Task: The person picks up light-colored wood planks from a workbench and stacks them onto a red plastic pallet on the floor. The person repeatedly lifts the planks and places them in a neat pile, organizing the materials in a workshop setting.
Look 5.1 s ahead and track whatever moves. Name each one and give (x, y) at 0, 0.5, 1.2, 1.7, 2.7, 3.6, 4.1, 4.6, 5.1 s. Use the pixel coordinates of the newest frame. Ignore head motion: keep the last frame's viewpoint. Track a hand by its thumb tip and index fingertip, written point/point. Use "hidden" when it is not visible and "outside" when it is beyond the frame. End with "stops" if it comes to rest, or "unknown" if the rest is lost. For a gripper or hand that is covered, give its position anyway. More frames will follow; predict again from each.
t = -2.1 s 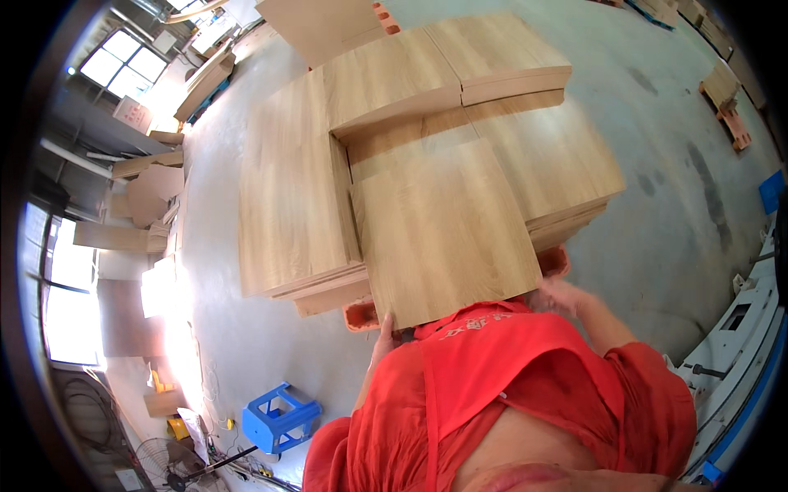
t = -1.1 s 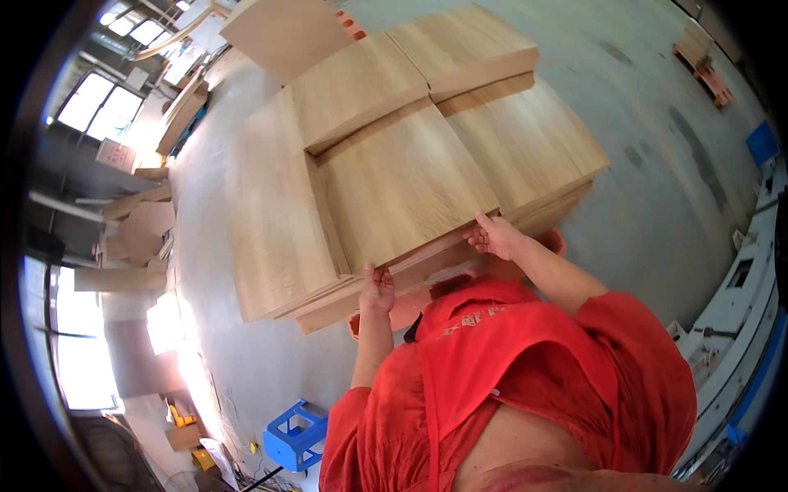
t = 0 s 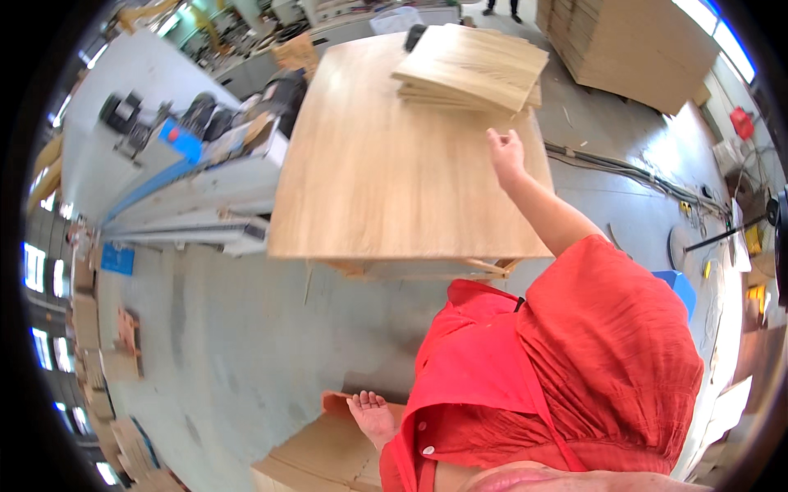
bundle of light wood planks: (474, 64) (469, 74) (462, 85) (464, 87) (476, 122) (446, 170) (330, 418) outside outside
left hand: (347, 400)/(356, 397) (390, 195)/(399, 198) (426, 115)/(432, 126) (428, 111)/(427, 126) (422, 164)/(409, 173) (379, 249)/(375, 249) (364, 480)/(366, 463) outside outside
right hand: (484, 134)/(490, 140) (523, 103)/(523, 112) (538, 76)/(539, 75) (522, 62)/(529, 67) (538, 132)/(534, 133) (528, 178)/(523, 173) (362, 302)/(371, 304) (322, 470)/(331, 453) outside/(338, 491)

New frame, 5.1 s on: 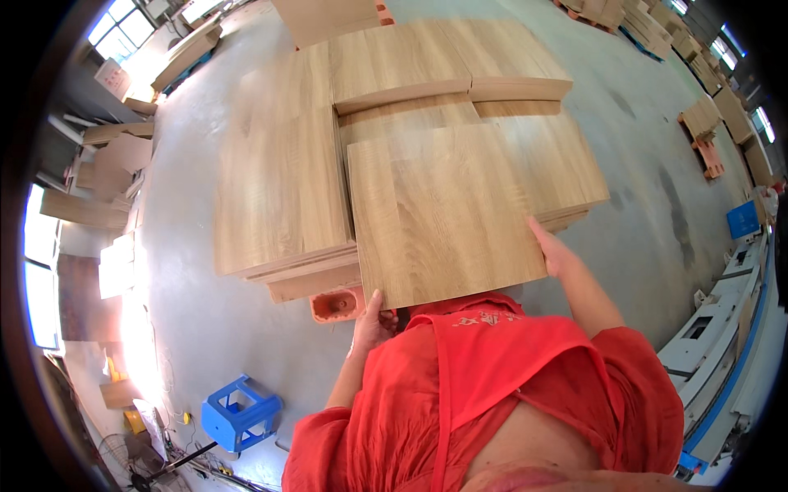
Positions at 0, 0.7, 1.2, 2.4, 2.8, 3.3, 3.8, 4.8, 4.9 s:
bundle of light wood planks: (446, 212) (450, 170) (438, 159) hidden hidden (412, 200) (412, 200) hidden hidden
single light wood plank: hidden hidden hidden outside outside outside (534, 388) (416, 152) (433, 159)
left hand: (375, 293)/(385, 309) (381, 258)/(385, 266) (370, 237)/(378, 244) (504, 333)/(498, 335) (509, 463)/(506, 457) (477, 448)/(475, 441) (399, 369)/(400, 369) (310, 320)/(316, 321) (316, 319)/(321, 321)
right hand: (529, 222)/(515, 232) (508, 240)/(505, 240) (493, 213)/(491, 217) outside outside outside (527, 470)/(535, 449) (454, 191)/(459, 204) (461, 200)/(467, 211)

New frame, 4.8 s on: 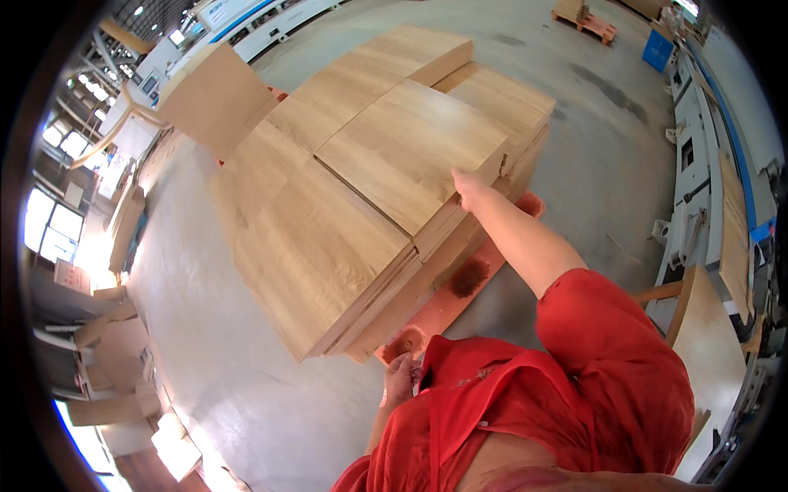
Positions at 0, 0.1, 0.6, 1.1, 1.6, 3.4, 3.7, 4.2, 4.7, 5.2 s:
single light wood plank: (412, 150) (431, 145) (423, 144) stops
bundle of light wood planks: (693, 478) (693, 478) (693, 478) (684, 467) (689, 467) (667, 478) (666, 469) (694, 456) (685, 454) (684, 452)
left hand: (410, 353)/(414, 352) (414, 350)/(418, 349) (488, 301)/(485, 304) (641, 362)/(636, 359) (650, 370)/(643, 367) (669, 415)/(656, 405) (668, 394)/(650, 388) (704, 380)/(709, 365) (716, 378)/(717, 358) (717, 366)/(713, 350)
right hand: (458, 165)/(465, 177) (469, 166)/(476, 176) (657, 344)/(655, 344) outside (692, 420)/(697, 420) outside (638, 491)/(627, 490) (654, 489)/(656, 484) (621, 488)/outside (624, 477)/(635, 484)

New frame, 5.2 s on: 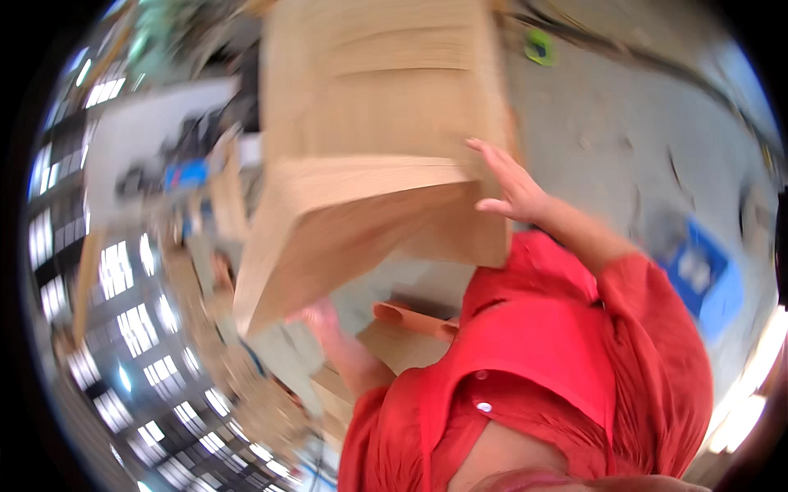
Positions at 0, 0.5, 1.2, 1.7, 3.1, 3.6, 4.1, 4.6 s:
bundle of light wood planks: (351, 221) (330, 325) (319, 393) (301, 379) (333, 407) (327, 409) (331, 411) (327, 403)
left hand: (284, 323)/(286, 269) (335, 370)/(344, 342) (340, 402)/(352, 394) (335, 391)/(346, 391) (362, 392)/(363, 390) (340, 387)/(345, 388) (357, 426)/(365, 432) (356, 418)/(359, 422)
right hand: (479, 207)/(480, 146) (425, 214)/(430, 187) (317, 313)/(325, 303) (284, 330)/(291, 318) (316, 385)/(324, 377) (309, 388)/(322, 386) (318, 382)/(316, 377) (329, 316)/(330, 306)

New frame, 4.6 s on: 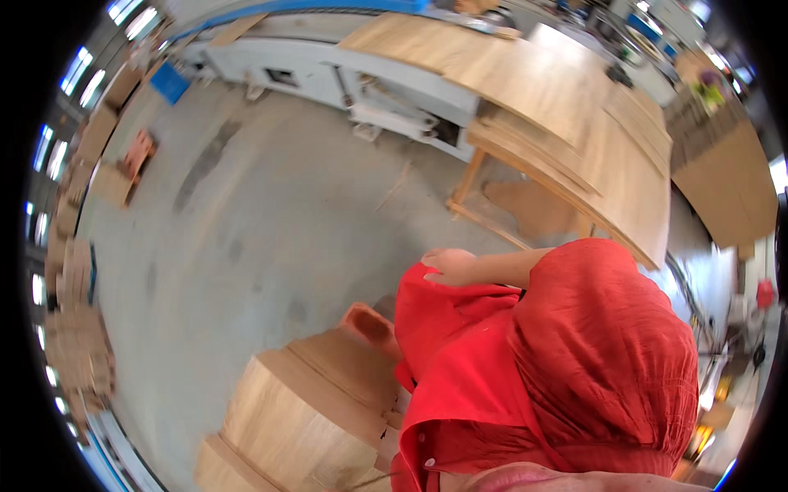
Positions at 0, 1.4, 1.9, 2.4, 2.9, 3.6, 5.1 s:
bundle of light wood planks: (536, 141) (557, 159) (572, 192) (628, 154) (629, 176) (505, 268) (288, 414)
left hand: (320, 470)/(319, 478) (510, 183)/(499, 202) (516, 236)/(507, 243) (619, 188)/(585, 162) (621, 194)/(593, 170) (492, 378)/(459, 366) (384, 422)/(381, 409)
right hand: (428, 278)/(427, 267) (597, 154)/(601, 148) (619, 183)/(610, 180) (659, 199)/(660, 183) (653, 215)/(645, 208) (561, 177)/(543, 175) (238, 355)/(247, 352)

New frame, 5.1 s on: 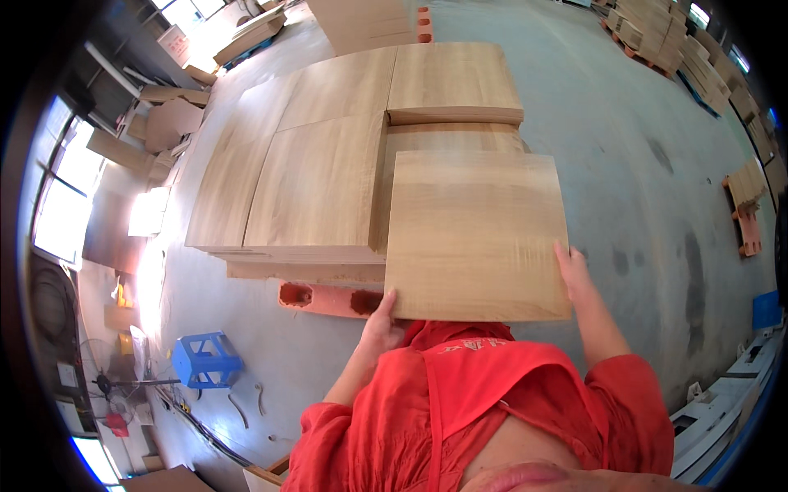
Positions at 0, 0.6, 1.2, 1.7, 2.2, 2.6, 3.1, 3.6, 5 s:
bundle of light wood planks: (478, 234) (457, 178) (457, 185) (461, 186) (495, 236) (477, 241) (464, 223) (466, 185) (447, 179)
left hand: (393, 291)/(405, 292) (349, 231)/(376, 228) (357, 236)/(379, 247) (395, 260)/(404, 270) (457, 282)/(469, 289) (381, 277)/(406, 285) (413, 300)/(432, 302) (414, 281)/(419, 275) (425, 265)/(424, 230)
right hand: (557, 242)/(552, 245) (525, 173)/(521, 177) (518, 172)/(521, 179) (533, 179)/(540, 184) (573, 280)/(566, 279) (508, 300)/(496, 301) (485, 289)/(473, 294) (459, 249)/(453, 262) (533, 237)/(546, 219)

